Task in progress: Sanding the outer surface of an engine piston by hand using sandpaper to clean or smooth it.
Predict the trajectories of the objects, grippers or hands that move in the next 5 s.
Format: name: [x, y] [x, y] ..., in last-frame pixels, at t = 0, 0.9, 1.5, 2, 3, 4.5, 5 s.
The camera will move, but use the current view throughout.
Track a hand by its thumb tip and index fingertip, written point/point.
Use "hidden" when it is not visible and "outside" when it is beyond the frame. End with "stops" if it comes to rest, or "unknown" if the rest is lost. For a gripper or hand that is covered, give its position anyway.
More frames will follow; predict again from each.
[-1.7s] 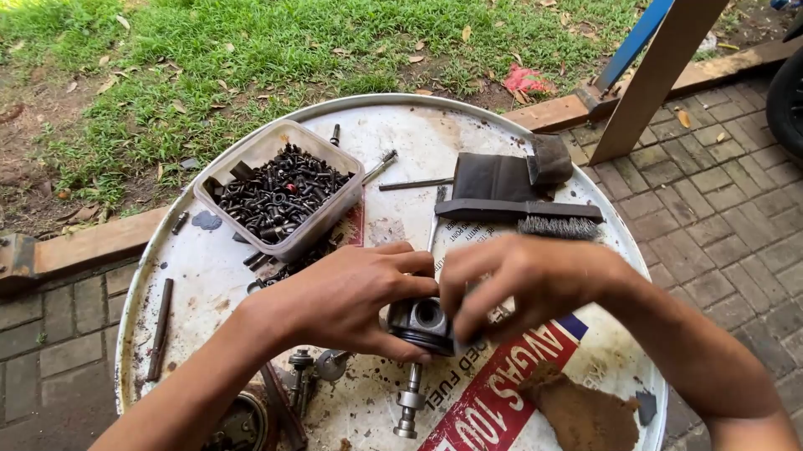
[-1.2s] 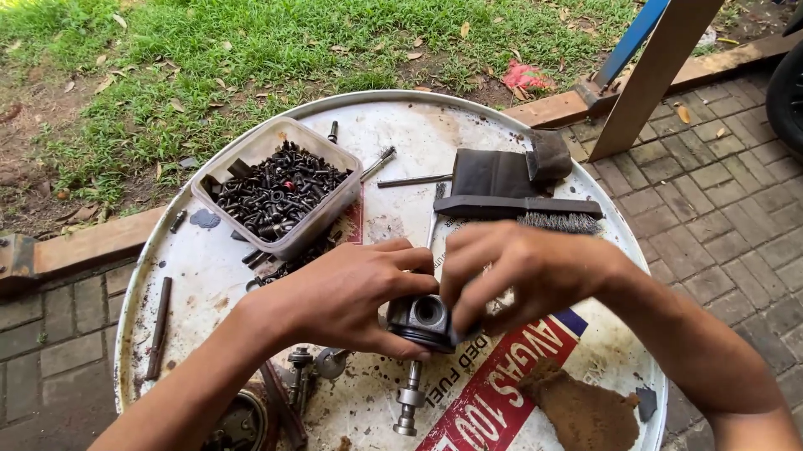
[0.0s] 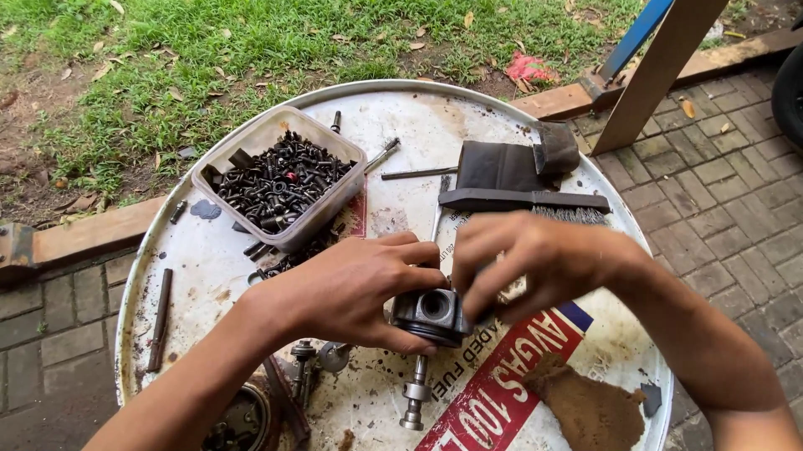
small dark sandpaper piece: [479, 321] [475, 357] [479, 350] [478, 304] [468, 313] [468, 290] [477, 302]
left hand: [432, 354]/[430, 303] [434, 358]/[431, 307] [431, 356]/[437, 306] [433, 354]/[434, 305] [434, 349]/[436, 300] [428, 351]/[450, 293] [426, 352]/[443, 295]
right hand: [477, 327]/[467, 321] [482, 361]/[466, 358] [481, 356]/[464, 351] [469, 307]/[459, 307] [474, 296]/[459, 307] [481, 329]/[449, 317] [490, 300]/[467, 299]

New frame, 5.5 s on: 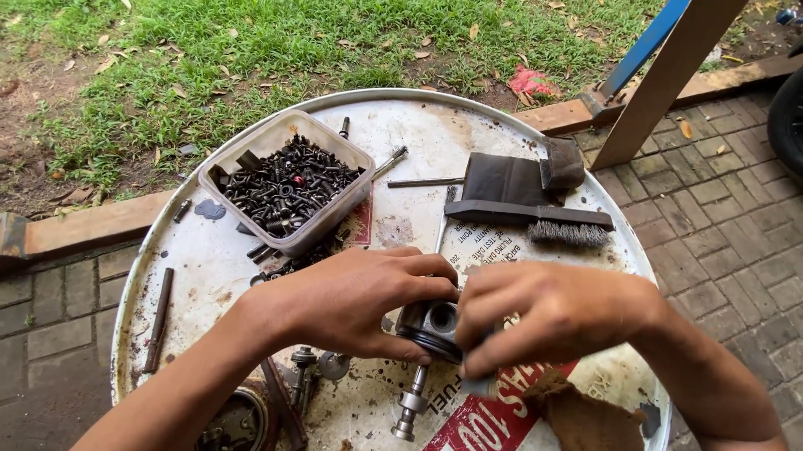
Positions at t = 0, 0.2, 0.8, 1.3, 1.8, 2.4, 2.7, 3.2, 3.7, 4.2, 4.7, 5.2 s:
metal piston with attached shaft: [433, 331] [435, 329] [436, 329] [414, 328] [411, 330] [414, 325] [411, 326] [411, 325] [408, 326] [418, 328] [403, 326] [420, 328]
small dark sandpaper piece: [477, 380] [479, 345] [474, 288] [463, 300] [460, 299] [457, 298] hidden hidden hidden [455, 324] [434, 357] [455, 317]
left hand: [430, 367]/[452, 309] [434, 365]/[457, 304] [424, 361]/[435, 311] [391, 352]/[440, 311] [378, 351]/[449, 297] [386, 344]/[450, 304] [388, 347]/[433, 309] [401, 355]/[426, 316] [403, 358]/[430, 320] [404, 360]/[426, 320] [409, 362]/[421, 325] [405, 362]/[432, 314]
right hand: [495, 368]/[463, 370] [497, 337]/[468, 336] [475, 294]/[463, 283] [452, 316]/[439, 321] [438, 325]/[441, 319] [452, 305]/[458, 315] [447, 327]/[454, 336] [443, 336]/[450, 338] [437, 337]/[445, 346] [449, 321]/[437, 324] [446, 347]/[432, 353] [452, 321]/[442, 324]

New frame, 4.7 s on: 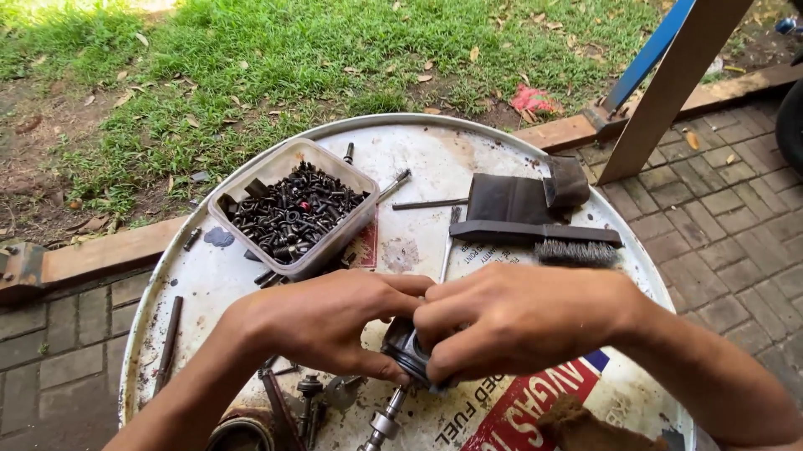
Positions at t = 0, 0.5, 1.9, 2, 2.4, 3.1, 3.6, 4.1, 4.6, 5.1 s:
metal piston with attached shaft: [408, 351] [425, 352] [429, 356] [427, 357] [431, 359] [430, 362] [432, 359] [424, 364] [433, 359] [431, 360]
small dark sandpaper piece: [439, 383] [461, 341] [469, 331] [468, 322] [469, 329] [464, 333] [474, 331] [467, 353] [473, 335] [469, 342]
left hand: [415, 388]/[427, 349] [410, 389]/[437, 338] [413, 391]/[437, 351] [415, 392]/[452, 344] [429, 407]/[433, 344] [425, 416]/[451, 347] [432, 404]/[430, 346] [433, 406]/[438, 348] [434, 408]/[434, 346] [435, 411]/[430, 351]
right hand: [451, 374]/[437, 379] [458, 345]/[448, 348] [463, 357]/[450, 351] [462, 348]/[453, 344] [461, 357]/[450, 348] [463, 351]/[460, 338] [464, 360]/[455, 347] [456, 380]/[444, 372] [469, 361]/[448, 348] [460, 377]/[441, 356]

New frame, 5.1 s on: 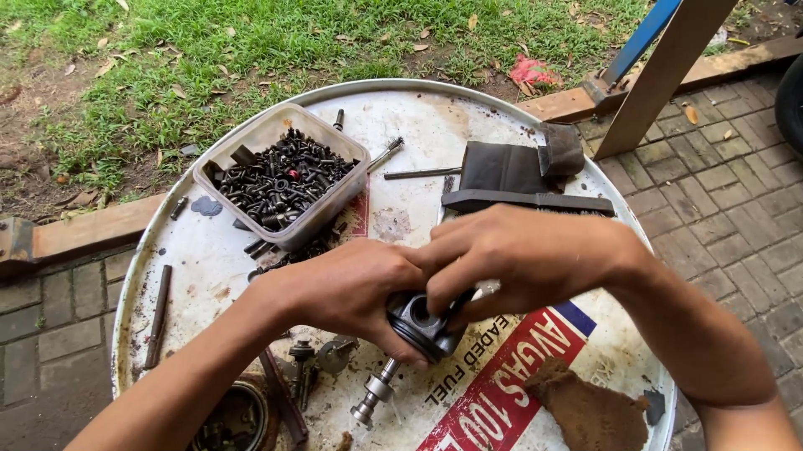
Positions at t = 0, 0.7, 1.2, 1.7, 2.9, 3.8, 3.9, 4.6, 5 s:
small dark sandpaper piece: [459, 304] [463, 292] [452, 323] [459, 293] [457, 304] [467, 286] [462, 293] [461, 284] [460, 297]
right hand: [449, 338]/[431, 318] [456, 324]/[444, 310] [438, 355]/[432, 338] [453, 319]/[448, 310] [441, 344]/[439, 324] [461, 320]/[442, 304] [457, 332]/[432, 310] [452, 326]/[437, 311] [444, 336]/[435, 308]

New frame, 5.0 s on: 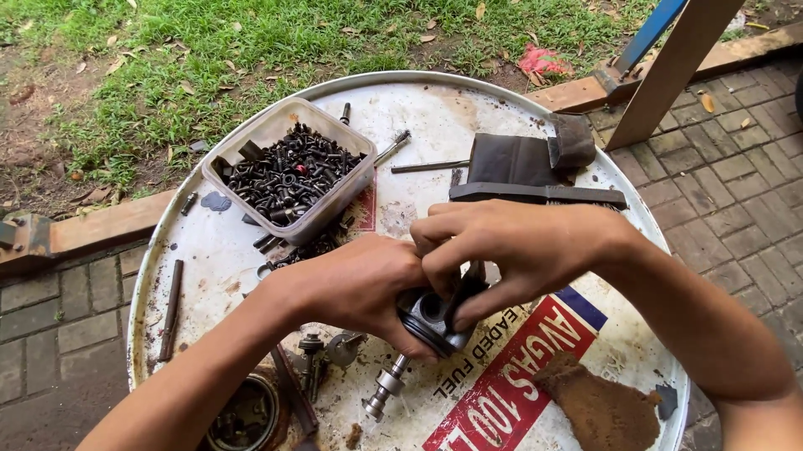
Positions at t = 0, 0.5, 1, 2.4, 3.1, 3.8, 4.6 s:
small dark sandpaper piece: [468, 292] [477, 278] [470, 287] [467, 279] [481, 277] [468, 293] [474, 279]
right hand: [451, 330]/[443, 302] [463, 306]/[441, 296] [459, 324]/[455, 300] [462, 317]/[452, 295] [466, 317]/[457, 308] [456, 331]/[454, 317] [462, 312]/[449, 313]

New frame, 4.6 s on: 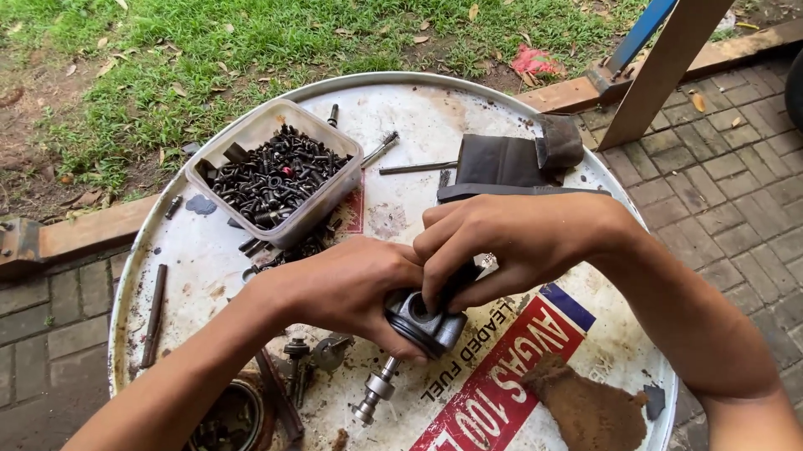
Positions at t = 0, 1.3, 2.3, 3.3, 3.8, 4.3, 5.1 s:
left hand: [422, 364]/[430, 310] [423, 358]/[417, 308] [419, 356]/[415, 306] [419, 355]/[419, 310] [424, 367]/[422, 313] [423, 361]/[417, 312] [426, 362]/[412, 305]
right hand: [446, 313]/[434, 314] [448, 304]/[416, 299] [456, 300]/[466, 299] [434, 329]/[461, 342] [435, 328]/[456, 318] [427, 341]/[446, 331] [428, 341]/[434, 336]

